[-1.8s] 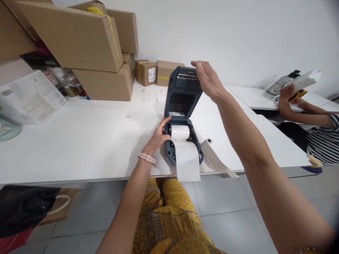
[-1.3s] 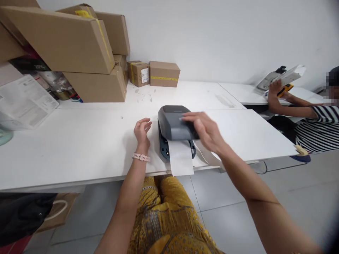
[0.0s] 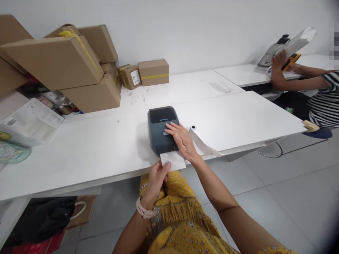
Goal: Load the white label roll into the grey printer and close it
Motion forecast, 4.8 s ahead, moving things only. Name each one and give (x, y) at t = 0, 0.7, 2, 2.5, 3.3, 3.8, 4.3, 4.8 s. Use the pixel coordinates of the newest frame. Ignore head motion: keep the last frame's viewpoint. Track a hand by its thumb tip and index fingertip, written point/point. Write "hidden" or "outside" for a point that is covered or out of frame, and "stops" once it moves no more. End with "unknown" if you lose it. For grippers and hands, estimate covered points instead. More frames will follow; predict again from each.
grey label printer: (163, 129) (165, 135) (164, 130) (162, 128) (164, 121) (161, 112) stops
large white label roll: (173, 161) (172, 162) (171, 162) (172, 162) (163, 130) (163, 130) (159, 125) (166, 111)
left hand: (170, 162)/(168, 169) (176, 169)/(170, 175) (152, 155)/(150, 150) (166, 160)/(165, 169) (139, 130)/(134, 114) (156, 130)/(149, 116) (154, 131)/(147, 116) (155, 130)/(146, 116)
right hand: (174, 134)/(162, 132) (175, 139)/(164, 135) (179, 145)/(176, 132) (167, 138)/(165, 135) (182, 122)/(181, 105) (164, 76)/(168, 58) (159, 130)/(154, 120) (172, 123)/(159, 109)

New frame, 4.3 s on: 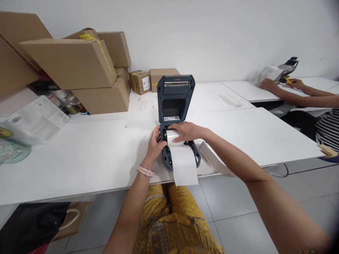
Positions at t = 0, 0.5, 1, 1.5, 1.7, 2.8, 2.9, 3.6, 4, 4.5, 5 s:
large white label roll: (174, 137) (188, 125) (198, 123) (195, 125) stops
small white paper roll: (203, 145) (203, 145) (203, 145) (203, 145) (207, 142) (183, 140) (179, 142) (175, 142) (175, 143) stops
right hand: (172, 142)/(167, 129) (192, 138)/(177, 120) (197, 127)/(195, 115) (210, 138)/(204, 132) (207, 147)/(202, 142) (173, 143)/(175, 142) (173, 144)/(174, 141) (177, 153)/(170, 149) (175, 162)/(170, 151) (177, 166)/(171, 155) (177, 169)/(172, 157)

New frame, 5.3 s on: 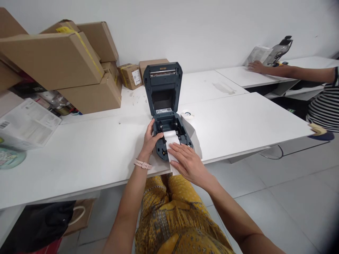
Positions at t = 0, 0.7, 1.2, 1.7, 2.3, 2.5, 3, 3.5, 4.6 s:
grey label printer: (166, 113) (167, 116) (169, 133) (169, 132) (172, 133) (172, 133) (172, 132) (173, 130) (168, 114)
small white paper roll: (170, 135) (169, 134) (179, 162) (179, 162) (180, 163) (181, 164) (180, 163) (178, 157) (170, 134)
left hand: (164, 132)/(155, 119) (166, 163)/(168, 149) (178, 168)/(182, 170) (178, 169)/(181, 171) (179, 173)/(184, 173) (178, 172)/(184, 173) (177, 172)/(179, 171) (148, 145)/(145, 139) (163, 133)/(152, 120)
right hand: (171, 162)/(165, 151) (171, 52)/(161, 71) (174, 138)/(166, 137) (180, 139)/(169, 134) (185, 140)/(174, 134) (185, 139)/(175, 136) (176, 142)/(171, 140) (192, 146)/(193, 126) (170, 130)/(165, 131)

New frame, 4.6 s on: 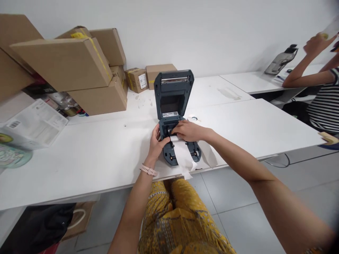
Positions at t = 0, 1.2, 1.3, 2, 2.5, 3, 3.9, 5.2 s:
grey label printer: (175, 118) (174, 117) (174, 118) (175, 118) (174, 117) (175, 117) (176, 120) (181, 137)
large white label roll: (193, 119) (193, 119) (193, 119) (183, 126) (174, 133) stops
small white paper roll: (176, 138) (203, 132) (202, 135) stops
left hand: (170, 137)/(159, 123) (168, 136)/(158, 123) (168, 136)/(158, 123) (169, 136)/(160, 123) (167, 137)/(157, 122) (166, 137)/(158, 123) (164, 134)/(161, 126) (170, 169)/(174, 165)
right hand: (177, 134)/(171, 135) (204, 139)/(200, 131) (207, 135)/(202, 126) unknown

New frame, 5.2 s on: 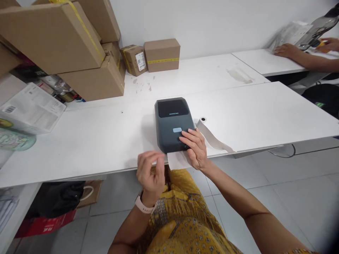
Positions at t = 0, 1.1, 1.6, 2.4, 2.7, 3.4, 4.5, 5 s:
grey label printer: (174, 125) (175, 126) (172, 125) (175, 124) (174, 117) (170, 102) stops
large white label roll: (179, 160) (179, 161) (181, 162) (172, 120) (172, 120) (172, 120) hidden (194, 108)
left hand: (160, 158)/(164, 154) (176, 158)/(167, 170) (173, 159)/(165, 172) (159, 146)/(155, 131) (148, 109)/(140, 98) (162, 126)/(155, 111) (161, 126)/(152, 110) (162, 125)/(152, 110)
right hand: (189, 150)/(179, 137) (191, 142)/(177, 136) (172, 138)/(173, 134) (205, 142)/(197, 126) (197, 104)/(202, 76) (177, 66)/(187, 28) unknown

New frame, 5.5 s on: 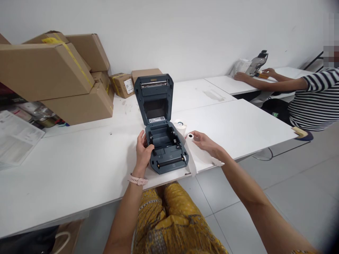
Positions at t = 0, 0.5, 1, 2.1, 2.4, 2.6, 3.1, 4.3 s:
small white paper roll: (191, 138) (163, 143) (165, 145) (163, 146) (162, 146) (161, 146) (161, 147) (166, 147)
left hand: (154, 146)/(144, 130) (154, 146)/(146, 131) (155, 146)/(147, 131) (157, 146)/(148, 131) (157, 145)/(148, 131) (157, 145)/(148, 131) (157, 145)/(148, 131) (182, 197)/(183, 182)
right hand: (191, 142)/(188, 137) (165, 144)/(159, 140) (164, 146)/(159, 144) (162, 152)/(159, 147) (161, 152)/(162, 149) (161, 157)/(160, 148) (159, 169)/(160, 150) (190, 106)/(180, 97)

